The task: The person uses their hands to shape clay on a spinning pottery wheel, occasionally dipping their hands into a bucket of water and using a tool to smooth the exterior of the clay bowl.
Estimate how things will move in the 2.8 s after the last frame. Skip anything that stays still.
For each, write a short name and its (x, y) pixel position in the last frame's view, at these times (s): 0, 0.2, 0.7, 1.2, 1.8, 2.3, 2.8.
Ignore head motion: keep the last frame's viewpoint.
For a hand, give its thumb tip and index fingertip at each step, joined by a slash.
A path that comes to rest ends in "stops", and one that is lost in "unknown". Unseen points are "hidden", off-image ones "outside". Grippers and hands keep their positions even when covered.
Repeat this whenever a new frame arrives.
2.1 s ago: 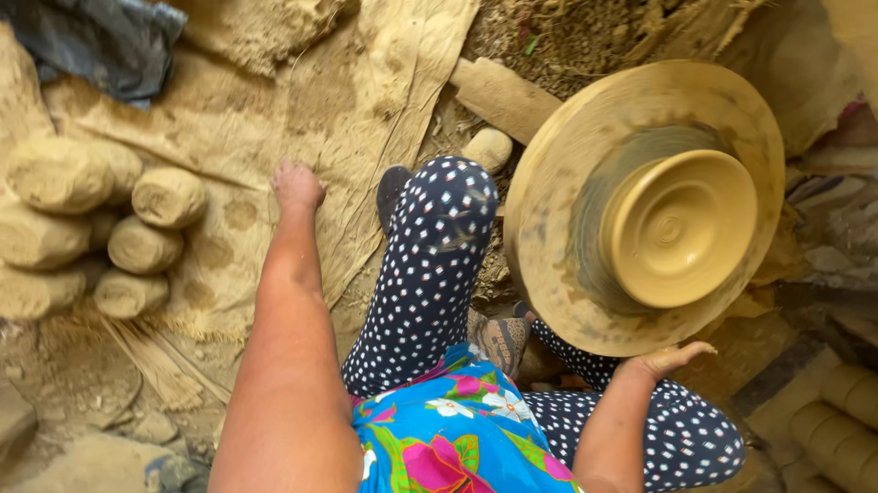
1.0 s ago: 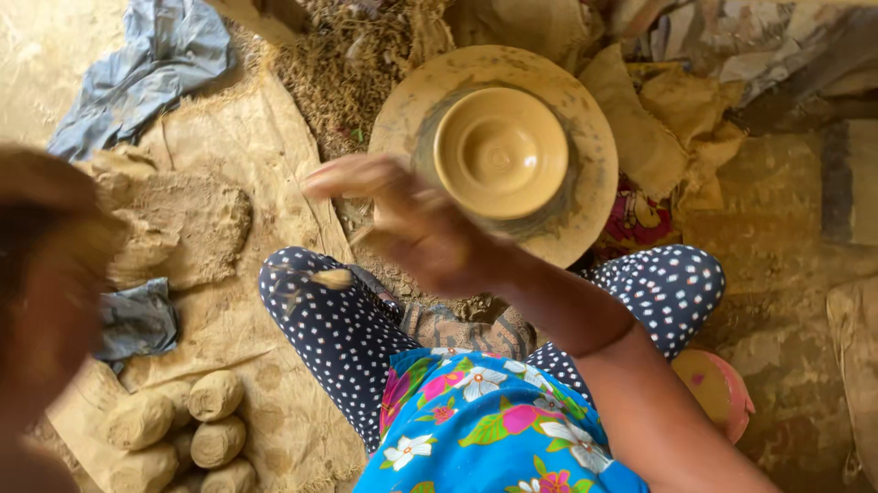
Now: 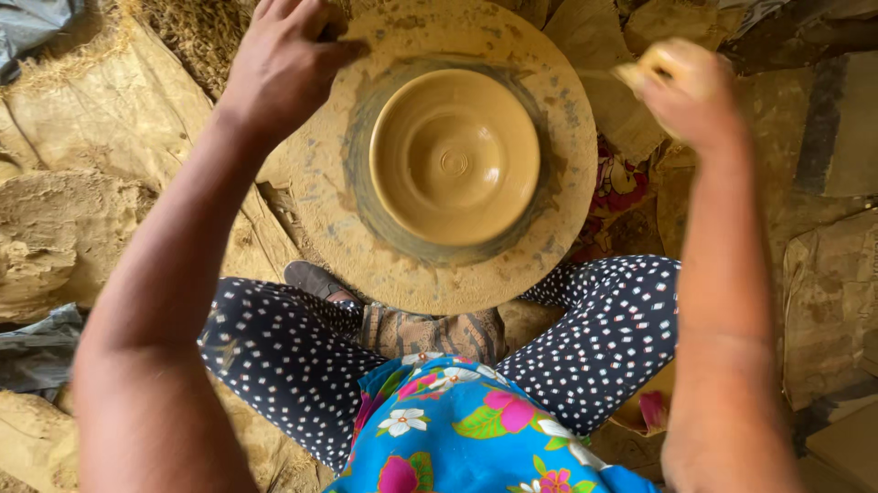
cutting wire with toggles: (562, 71) (470, 53) hidden hidden (115, 403) hidden hidden
left hand: (366, 54)/(365, 59) (376, 51)/(366, 52) (381, 195)/(380, 191) (294, 338)/(297, 327) (124, 422)/(113, 418) (158, 121)/(104, 69) outside
right hand: (627, 80)/(645, 95) (569, 55)/(586, 67) (563, 170)/(566, 180) (503, 256)/(505, 275) (156, 360)/(119, 309) outside outside

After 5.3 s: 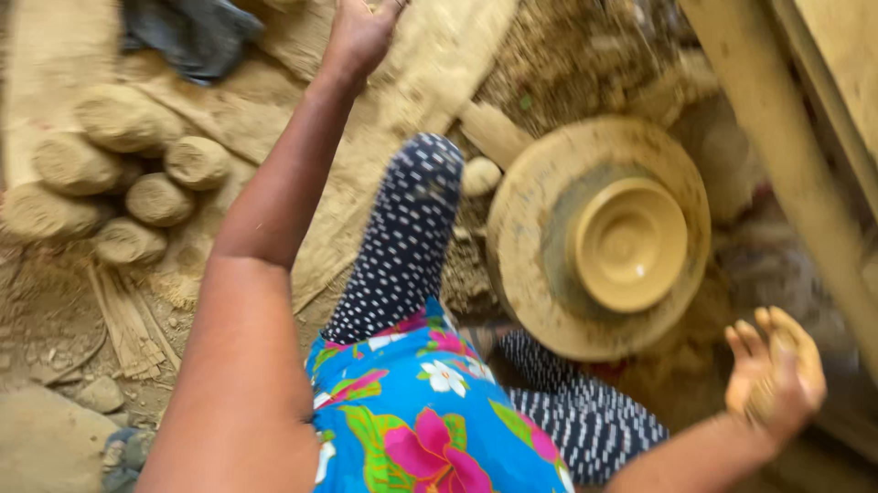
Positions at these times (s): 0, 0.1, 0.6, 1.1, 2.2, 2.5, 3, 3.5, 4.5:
freshly thrown clay bowl: (630, 244) (630, 244) (630, 244) (668, 233) (704, 217) (724, 221) outside outside hidden
right hand: (785, 341)/(780, 327) (756, 350)/(758, 336) (613, 299)/(650, 299) (623, 266)/(653, 250) (697, 232)/(689, 216) (720, 243)/(715, 215) outside outside (795, 291)/(779, 255)

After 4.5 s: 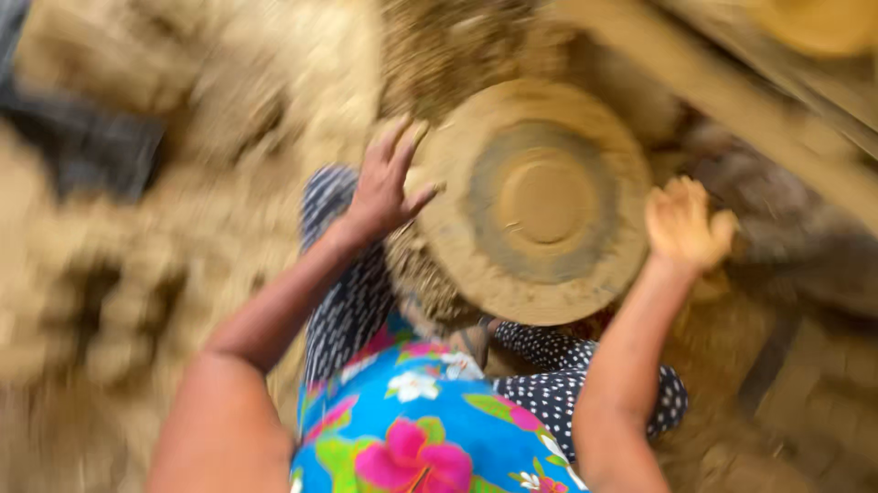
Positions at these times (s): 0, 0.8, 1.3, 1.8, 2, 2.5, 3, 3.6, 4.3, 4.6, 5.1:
round pottery wheel: (532, 201) (532, 201) (532, 201) (532, 201) (532, 201) (532, 201) (532, 201) (532, 201) (544, 238) (551, 238) (568, 214)
lump of clay: (55, 307) (55, 307) (68, 310) (60, 377) (168, 355) (491, 423) (558, 312) (607, 221) (590, 234) (594, 236) (593, 211)
left hand: (435, 186)/(416, 131) (131, 323)/(44, 343) (131, 321)/(63, 324) (54, 403)/(75, 402) (155, 373)/(186, 348) (256, 392)/(412, 266) (511, 279)/(523, 268) (566, 205)/(578, 191) (478, 166)/(463, 149) (461, 255)/(441, 235) (462, 166)/(435, 145)
right hand: (740, 221)/(704, 189) (663, 276)/(631, 265) (688, 284)/(673, 278) unknown

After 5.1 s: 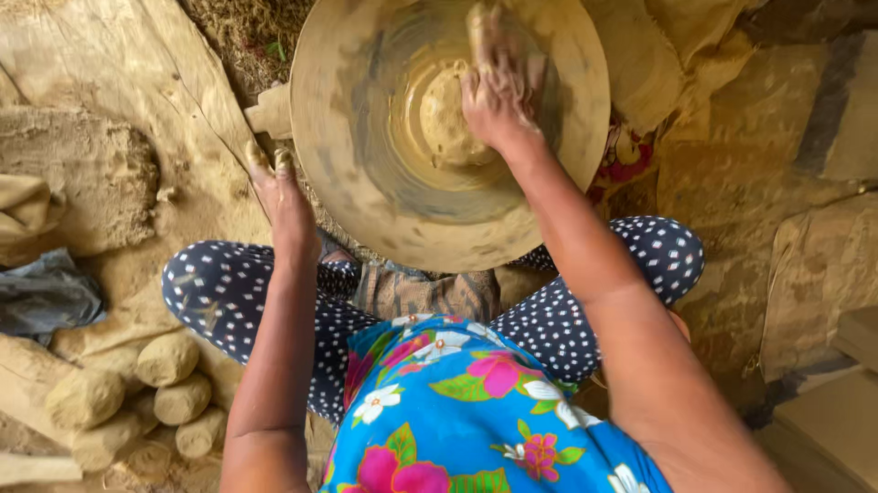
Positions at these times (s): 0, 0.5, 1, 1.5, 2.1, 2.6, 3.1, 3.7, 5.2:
round pottery wheel: (450, 120) (445, 134) (454, 131) (455, 142) (455, 145) (452, 148) (450, 146) (448, 126) (451, 127)
lump of clay: (458, 116) (454, 125) (454, 130) (466, 136) (461, 141) (457, 150) (454, 145) (461, 122) (461, 121)
left hand: (283, 166)/(247, 154) (309, 149)/(287, 144) (295, 191)/(271, 176) (289, 186)/(271, 173) (290, 184)/(274, 171) (291, 185)/(273, 171) (296, 182)/(273, 168) (305, 114)/(300, 98) (319, 135)/(293, 129)
right hand: (467, 65)/(491, 0) (465, 75)/(486, 8) (473, 81)/(488, 15) (492, 64)/(505, 5) (466, 91)/(480, 30) (452, 112)/(465, 53) (465, 82)/(487, 24) (465, 120)/(512, 68) (462, 116)/(497, 63)

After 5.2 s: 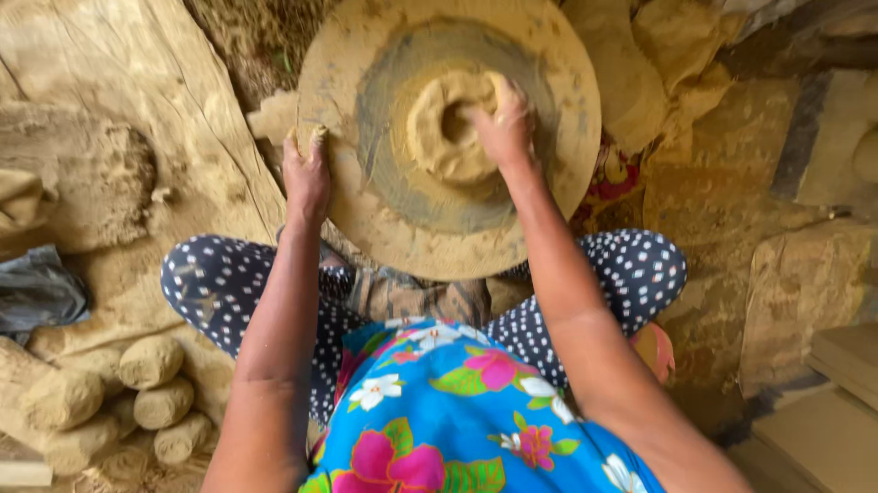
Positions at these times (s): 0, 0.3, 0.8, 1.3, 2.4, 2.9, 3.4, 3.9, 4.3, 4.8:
round pottery wheel: (449, 133) (449, 131) (448, 128) (451, 152) (450, 134) (450, 142) (446, 140) (443, 147) (449, 144) (449, 138)
lump of clay: (458, 126) (456, 132) (459, 124) (461, 150) (462, 129) (463, 140) (457, 140) (456, 140) (463, 139) (460, 134)
left hand: (323, 136)/(297, 131) (328, 183)/(303, 176) (324, 162)/(308, 152) (315, 138)/(297, 131) (332, 183)/(320, 177) (316, 139)/(288, 134) (350, 219)/(322, 209) (325, 179)/(316, 177) (334, 199)/(300, 198) (335, 198)/(320, 188)
right hand: (460, 121)/(494, 72) (463, 128)/(499, 66) (470, 117)/(489, 82) (462, 123)/(483, 82) (468, 104)/(479, 69) (467, 115)/(475, 75) (463, 121)/(474, 77) (462, 126)/(480, 78) (465, 123)/(487, 70) (467, 106)/(479, 53)

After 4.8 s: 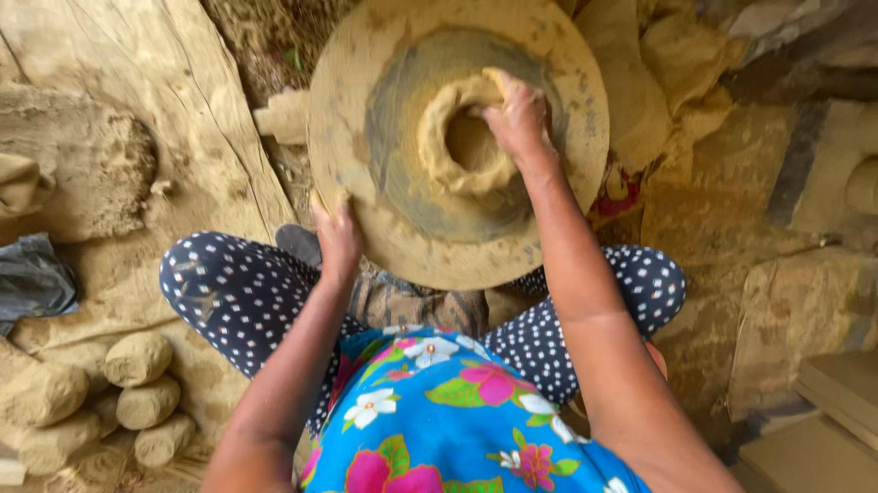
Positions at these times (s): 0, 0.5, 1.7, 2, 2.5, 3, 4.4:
round pottery wheel: (458, 140) (450, 136) (444, 128) (433, 147) (396, 149) (380, 130) (379, 116)
lump of clay: (471, 136) (465, 134) (463, 120) (453, 166) stops
small pink cloth: hidden hidden hidden hidden (620, 424) (620, 424) (613, 403)
left hand: (342, 194)/(327, 183) (321, 142)/(281, 140) (323, 169)/(297, 155) (306, 135)/(282, 135) (255, 146)/(288, 136) (249, 135)/(284, 121) (240, 120)/(259, 108)
right hand: (478, 109)/(493, 56) (469, 117)/(508, 38) (534, 124)/(537, 87) (610, 218)/(635, 184) (595, 368)/(588, 370) (560, 374)/(564, 370) (639, 414)/(637, 413)

